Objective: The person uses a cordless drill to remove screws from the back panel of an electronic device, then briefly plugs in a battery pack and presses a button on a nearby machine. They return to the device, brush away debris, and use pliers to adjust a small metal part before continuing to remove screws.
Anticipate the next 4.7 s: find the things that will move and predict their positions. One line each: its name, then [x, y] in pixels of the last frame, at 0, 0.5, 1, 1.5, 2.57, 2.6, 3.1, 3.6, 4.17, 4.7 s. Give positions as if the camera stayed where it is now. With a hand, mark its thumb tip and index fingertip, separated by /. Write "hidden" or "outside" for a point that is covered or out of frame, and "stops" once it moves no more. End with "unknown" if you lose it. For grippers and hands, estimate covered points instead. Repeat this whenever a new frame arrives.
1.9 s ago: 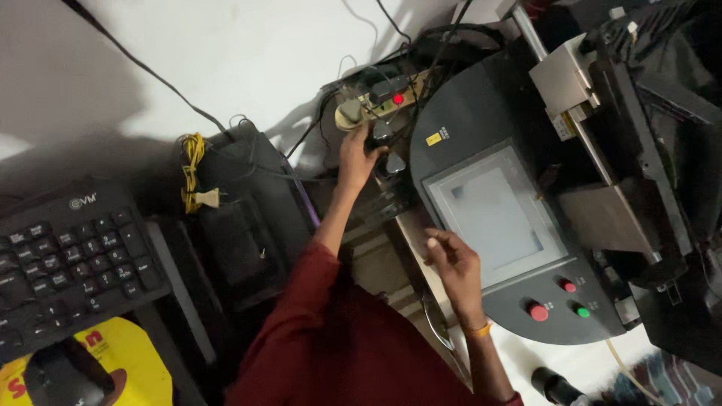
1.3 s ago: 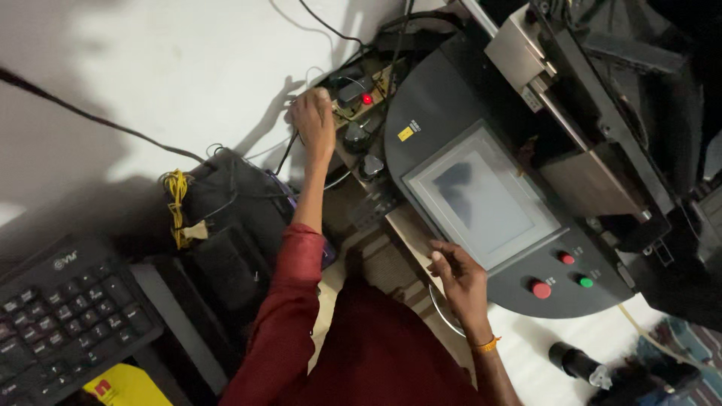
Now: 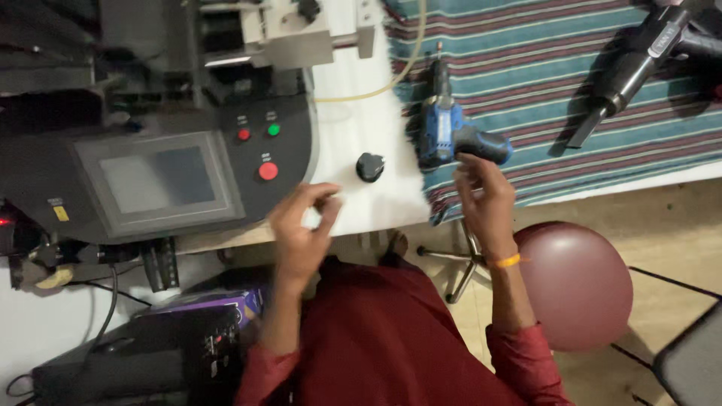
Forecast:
blue and black cordless drill: [447, 127] [447, 127] [449, 127] [473, 169] outside outside outside outside outside outside
black drill battery pack: [370, 167] [372, 169] [518, 280] [575, 359] outside outside outside outside outside outside
left hand: [325, 204]/[322, 194] [334, 151]/[338, 150] [455, 121]/[418, 104] [466, 158]/[432, 126] outside outside outside outside outside outside
right hand: [452, 177]/[455, 157] [362, 186]/[382, 153] [498, 276]/[527, 269] [566, 362]/[596, 356] outside outside outside outside outside outside

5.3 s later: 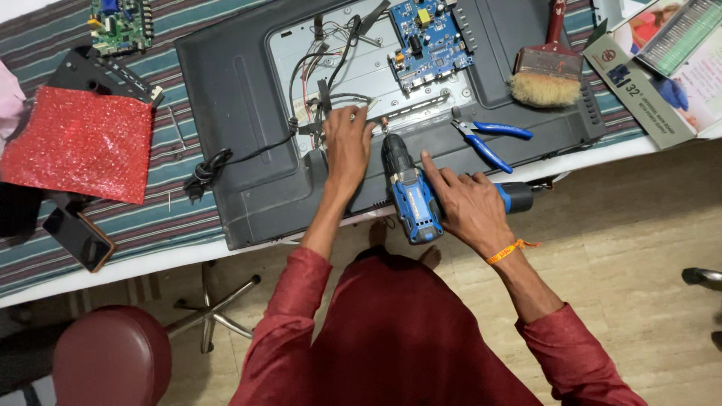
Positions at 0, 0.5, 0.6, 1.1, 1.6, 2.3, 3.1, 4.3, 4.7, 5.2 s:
blue and black cordless drill: [414, 201] [406, 204] [410, 204] [409, 202] [396, 203] [387, 209] [396, 205] stops
black drill battery pack: [518, 197] [501, 202] [505, 211] [500, 220] [474, 234] [466, 233] [472, 240] [468, 239] [466, 241] [469, 234]
left hand: [373, 128]/[367, 112] [371, 124]/[372, 114] [372, 123]/[373, 113] [374, 123]/[375, 110] [374, 123]/[376, 110] [372, 120]/[374, 113] [375, 127]/[372, 106] [390, 142]/[389, 143] [390, 139]/[391, 145] [369, 127]/[367, 113]
right hand: [437, 212]/[427, 156] [431, 211]/[416, 163] [433, 211]/[422, 163] [427, 213]/[423, 165] [405, 219]/[412, 171] [407, 216]/[398, 176] [406, 219]/[414, 174] [404, 216]/[410, 166] [403, 219]/[410, 165] [408, 215]/[409, 161]

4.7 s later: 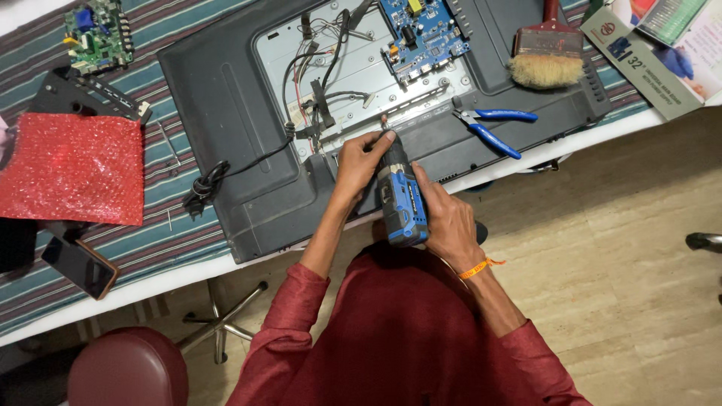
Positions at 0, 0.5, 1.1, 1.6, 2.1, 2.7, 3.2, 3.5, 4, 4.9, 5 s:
blue and black cordless drill: [403, 201] [400, 198] [403, 202] [397, 199] [398, 200] [399, 197] [382, 209] [402, 202] [399, 201] [393, 206] [388, 204]
black drill battery pack: [481, 232] [483, 225] [476, 235] [474, 232] [470, 237] [472, 233] [463, 229] [477, 235] [477, 233] [469, 229] [464, 227]
left hand: [391, 134]/[392, 139] [368, 123]/[365, 108] [365, 121]/[367, 108] stops
right hand: [413, 215]/[416, 159] [418, 210]/[414, 156] [410, 213]/[415, 165] [411, 212]/[414, 160] [406, 212]/[414, 162] [408, 207]/[413, 158] [403, 214]/[398, 168] [410, 212]/[416, 163] [409, 213]/[412, 162] [404, 208]/[403, 164] [404, 209]/[403, 165]

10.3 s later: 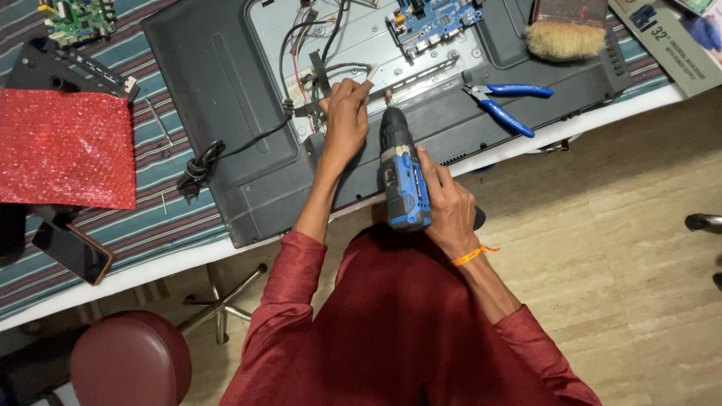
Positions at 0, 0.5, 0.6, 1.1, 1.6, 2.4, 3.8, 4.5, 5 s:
blue and black cordless drill: [404, 184] [405, 184] [404, 185] [403, 184] [404, 185] [390, 188] [380, 187] [452, 182] [434, 175]
black drill battery pack: [479, 218] [478, 220] [478, 222] [476, 219] [473, 223] [466, 226] [453, 230] [385, 247] [376, 250]
right hand: [415, 191]/[424, 144] [413, 191]/[423, 145] [413, 191]/[423, 145] [411, 191]/[421, 146] [409, 191]/[421, 146] [408, 198]/[412, 152] [399, 198]/[401, 154] [421, 199]/[423, 173] [405, 193]/[399, 179]

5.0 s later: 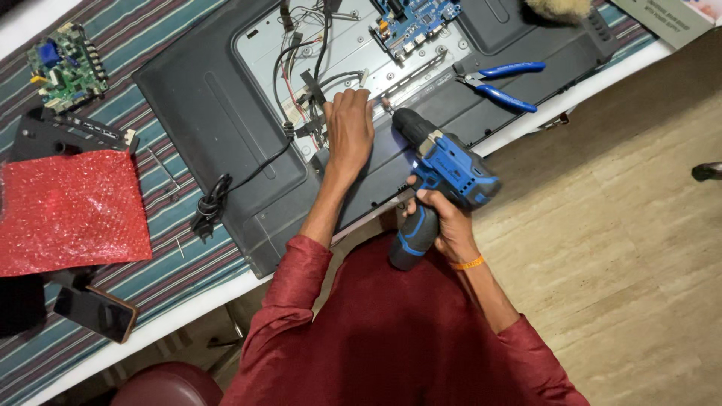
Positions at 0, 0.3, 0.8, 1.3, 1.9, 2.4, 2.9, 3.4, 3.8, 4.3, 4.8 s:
blue and black cordless drill: [447, 169] [445, 171] [446, 168] [449, 166] [441, 166] [423, 171] [412, 180] [410, 178] [408, 180] [401, 184] [401, 185]
black drill battery pack: [404, 255] [404, 254] [407, 253] [411, 251] [419, 250] hidden hidden hidden hidden hidden hidden
right hand: [422, 192]/[413, 180] [419, 193]/[408, 180] [421, 193]/[416, 174] [423, 190]/[419, 173] [417, 194]/[421, 174] [411, 194]/[437, 143] [404, 196]/[428, 145] stops

